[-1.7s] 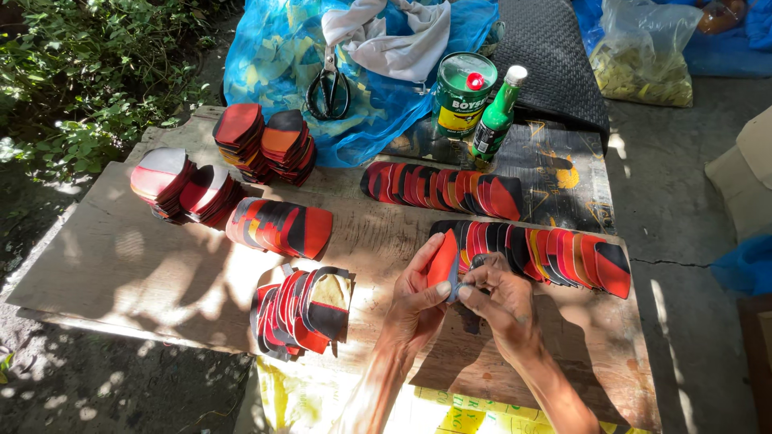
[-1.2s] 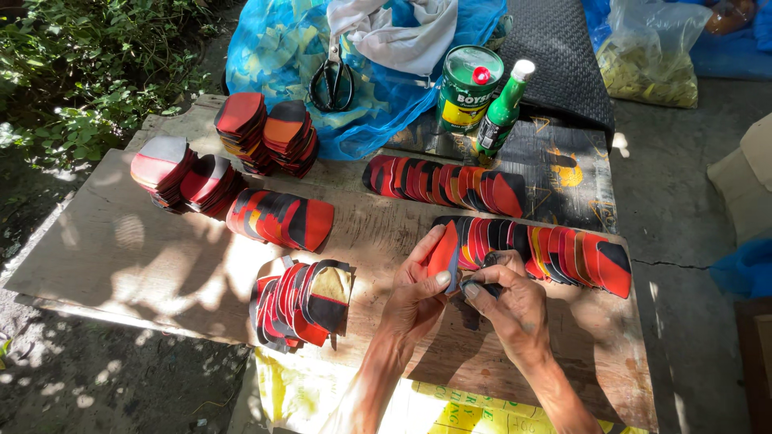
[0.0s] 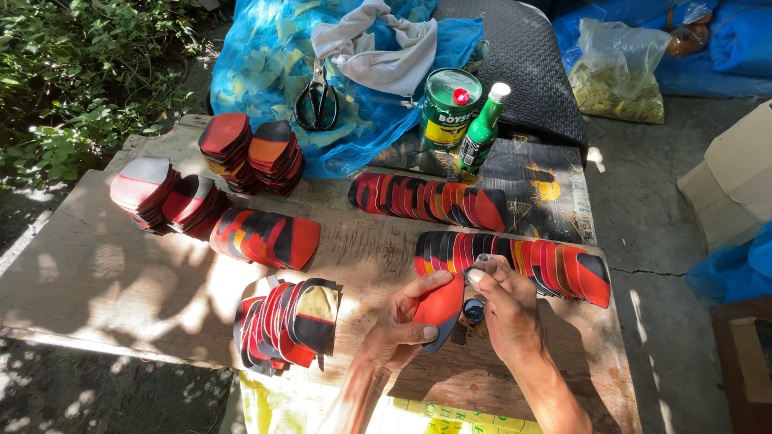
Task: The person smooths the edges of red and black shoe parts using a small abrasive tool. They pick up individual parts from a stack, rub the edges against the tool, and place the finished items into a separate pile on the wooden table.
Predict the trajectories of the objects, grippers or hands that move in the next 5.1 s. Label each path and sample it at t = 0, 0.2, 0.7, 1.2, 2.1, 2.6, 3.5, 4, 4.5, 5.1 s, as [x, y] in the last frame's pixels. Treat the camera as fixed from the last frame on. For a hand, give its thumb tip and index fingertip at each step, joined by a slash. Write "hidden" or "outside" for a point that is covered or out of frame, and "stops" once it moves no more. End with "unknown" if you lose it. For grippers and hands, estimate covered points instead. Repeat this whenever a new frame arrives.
red shoe part with grey-black edge panel: [442, 309] [442, 311] [432, 299] [436, 304] [308, 240] [297, 243] stops
yellow and black shoe part: [315, 316] [315, 316] [315, 316] [315, 316] [315, 316] [316, 309] [319, 298] [404, 309] [431, 304] [435, 315]
small blue-grey abrasive tool: [473, 272] [472, 272] [460, 287] [468, 279] [409, 297] [482, 294] [469, 304] [463, 305] [454, 304] [464, 289]
left hand: [433, 333]/[445, 277] [433, 338]/[448, 278] [428, 326]/[437, 267] [432, 326]/[443, 270] [300, 252]/[308, 220] [329, 295]/[329, 269] [336, 329]/[343, 314] [407, 311]/[410, 281] [434, 311]/[439, 272] [436, 323]/[445, 281]
right hand: [479, 278]/[477, 271] [475, 275]/[473, 270] [462, 291]/[459, 287] [472, 283]/[472, 279] [411, 302]/[416, 289] [489, 301]/[493, 290] [475, 307]/[474, 299] [466, 311]/[470, 303] [451, 309]/[451, 300] [466, 292]/[466, 287]

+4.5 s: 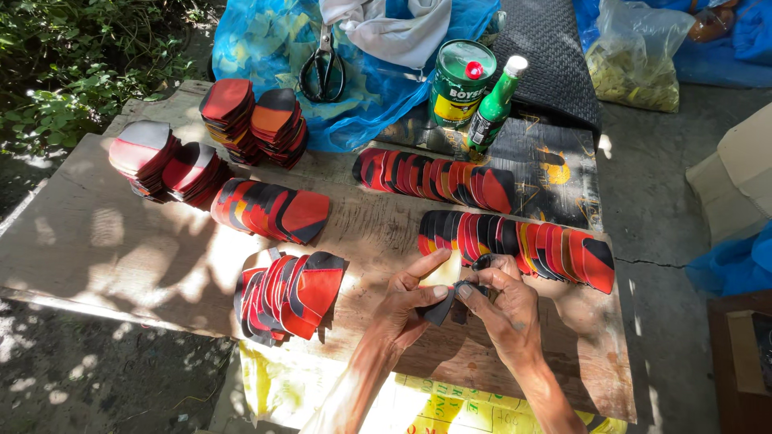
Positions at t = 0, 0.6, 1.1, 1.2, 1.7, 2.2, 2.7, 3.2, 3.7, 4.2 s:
yellow and black shoe part: [440, 286] [444, 296] [445, 299] [444, 301] [443, 295] [444, 275] [443, 267] [438, 261] [441, 261] [447, 283]
small blue-grey abrasive tool: [464, 287] [475, 272] [479, 272] [478, 268] [489, 260] [467, 282] [459, 283] [452, 293] [455, 293] [474, 267]
left hand: [443, 293]/[449, 254] [445, 304]/[455, 263] [444, 311]/[456, 269] [444, 312]/[456, 270] [443, 302]/[453, 261] [444, 288]/[449, 244] [443, 283]/[445, 236] [439, 276]/[440, 233] [441, 277]/[441, 233] [443, 306]/[454, 248]
right hand: [461, 292]/[461, 283] [477, 275]/[476, 270] [481, 275]/[479, 269] [482, 271]/[483, 269] [492, 265]/[491, 262] [470, 289]/[464, 283] [461, 291]/[461, 284] [451, 300]/[453, 291] [456, 299]/[457, 290] [477, 271]/[474, 263]

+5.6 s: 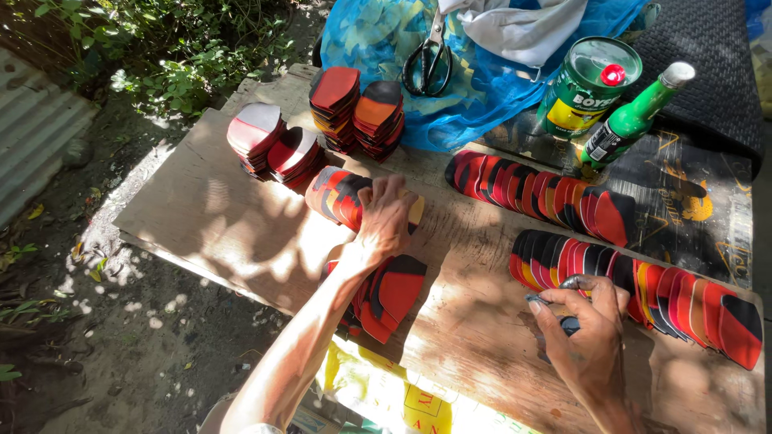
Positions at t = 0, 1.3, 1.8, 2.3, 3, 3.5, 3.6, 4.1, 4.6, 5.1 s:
red shoe part with black corner: [399, 289] [520, 323] [537, 330] [538, 331] [538, 317] [538, 309] [538, 310] [542, 305] [542, 300] [536, 284]
small blue-grey abrasive tool: [534, 300] [584, 323] [579, 315] [590, 302] [574, 315] [565, 328] [566, 319] [570, 315] [571, 313] [621, 310]
left hand: [407, 229]/[415, 193] [528, 324]/[534, 288] [545, 335]/[552, 289] [545, 339]/[556, 295] [548, 321]/[551, 277] [546, 320]/[545, 268] [548, 324]/[547, 269] [551, 319]/[549, 266] [552, 319]/[545, 261] [546, 310]/[522, 241]
right hand: [535, 308]/[544, 298] [586, 329]/[591, 321] [583, 321]/[584, 315] [592, 308]/[591, 303] [577, 324]/[575, 316] [564, 331]/[568, 325] [569, 326]/[573, 320] [576, 321]/[576, 318] [575, 325]/[575, 321] [630, 317]/[627, 310]

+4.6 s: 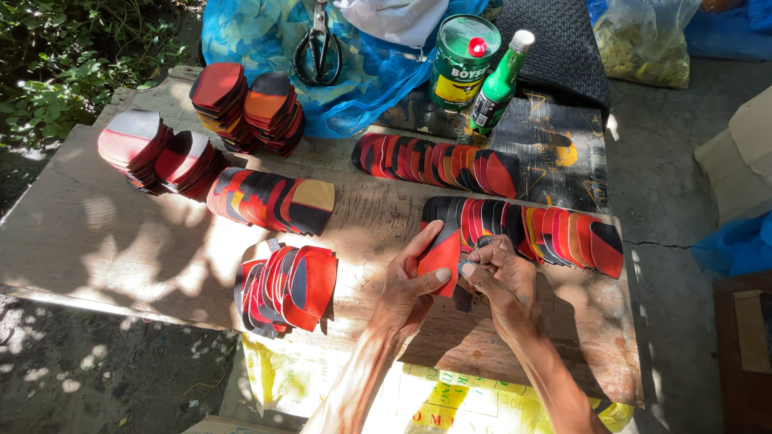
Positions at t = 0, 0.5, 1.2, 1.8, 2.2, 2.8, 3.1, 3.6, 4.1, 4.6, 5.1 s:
red shoe part with black corner: [440, 259] [433, 247] [442, 254] [443, 250] [437, 242] [440, 244] [444, 256] [447, 261] [446, 261] [444, 257] [446, 269]
small blue-grey abrasive tool: [466, 265] [500, 252] [484, 256] [471, 261] [462, 273] [464, 266] [470, 257] [478, 252] [476, 256] [470, 266] [487, 247]
left hand: [447, 273]/[440, 226] [445, 267]/[415, 211] [449, 276]/[441, 231] [452, 271]/[443, 227] [445, 261]/[437, 223] [447, 264]/[441, 224] [449, 277]/[447, 231] [449, 283]/[453, 236] [448, 283]/[454, 238] [446, 280]/[448, 233] [440, 289]/[452, 248]
right hand: [470, 275]/[471, 272] [508, 257]/[505, 252] [491, 259]/[488, 253] [475, 267]/[475, 261] [467, 276]/[470, 272] [468, 271]/[469, 267] [475, 259]/[473, 252] [481, 255]/[478, 247] [481, 260]/[482, 256] [472, 271]/[472, 266] [491, 255]/[491, 251]

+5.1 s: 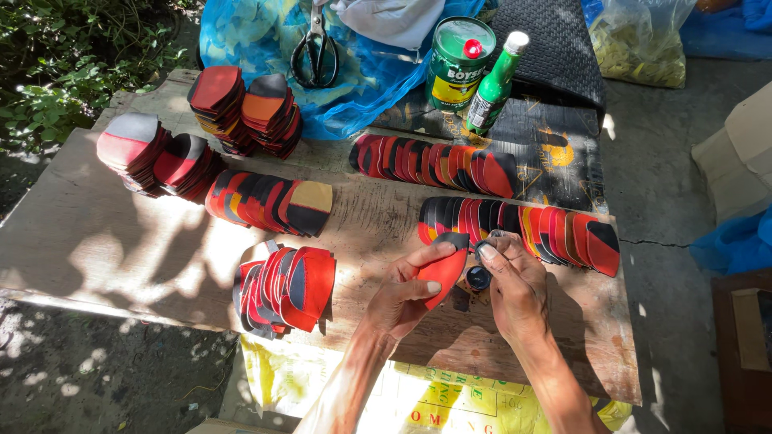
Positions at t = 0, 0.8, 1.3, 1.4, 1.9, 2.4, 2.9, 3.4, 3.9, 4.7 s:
red shoe part with black corner: [443, 269] [364, 225] [318, 210] stops
red shoe part with dark side patch: [312, 282] [312, 282] [312, 282] [312, 282] [317, 283] [355, 293] [436, 290] [445, 292] [443, 296] [442, 286]
small blue-grey abrasive tool: [484, 247] [478, 252] [463, 260] [463, 257] [486, 274] [482, 276] [482, 278] [472, 274] [477, 265] [470, 268]
left hand: [437, 289]/[449, 248] [355, 237]/[370, 208] [317, 215]/[323, 189] [313, 219]/[319, 193] [313, 290]/[315, 258] [348, 304]/[358, 282] [434, 296]/[439, 258] [440, 301]/[452, 261] [438, 306]/[450, 265] [439, 295]/[450, 255]
right hand: [488, 254]/[488, 251] [482, 255]/[482, 248] [463, 265]/[466, 258] [465, 263]/[467, 256] [492, 279]/[486, 269] [489, 280]/[483, 267] [486, 281]/[487, 274] [476, 276]/[471, 268] [479, 266]/[478, 263] [472, 274]/[470, 272]

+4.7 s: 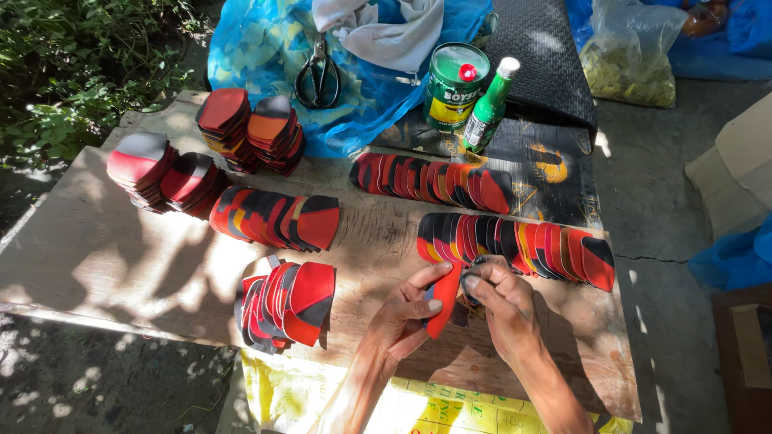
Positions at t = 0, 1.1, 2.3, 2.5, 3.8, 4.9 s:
red shoe part with dark side patch: [442, 298] [448, 286] [444, 263] [439, 259] [443, 258] [438, 299]
small blue-grey abrasive tool: [468, 280] [475, 267] [463, 273] [456, 286] [459, 289] [473, 262]
left hand: [438, 306]/[449, 268] [447, 299]/[454, 254] [445, 289]/[444, 235] [439, 279]/[439, 230] [443, 276]/[442, 230] [424, 325]/[447, 270]
right hand: [470, 286]/[469, 284] [483, 273]/[479, 266] [466, 276]/[466, 274] [457, 289]/[460, 286] [458, 291]/[458, 287] [477, 263]/[477, 257]

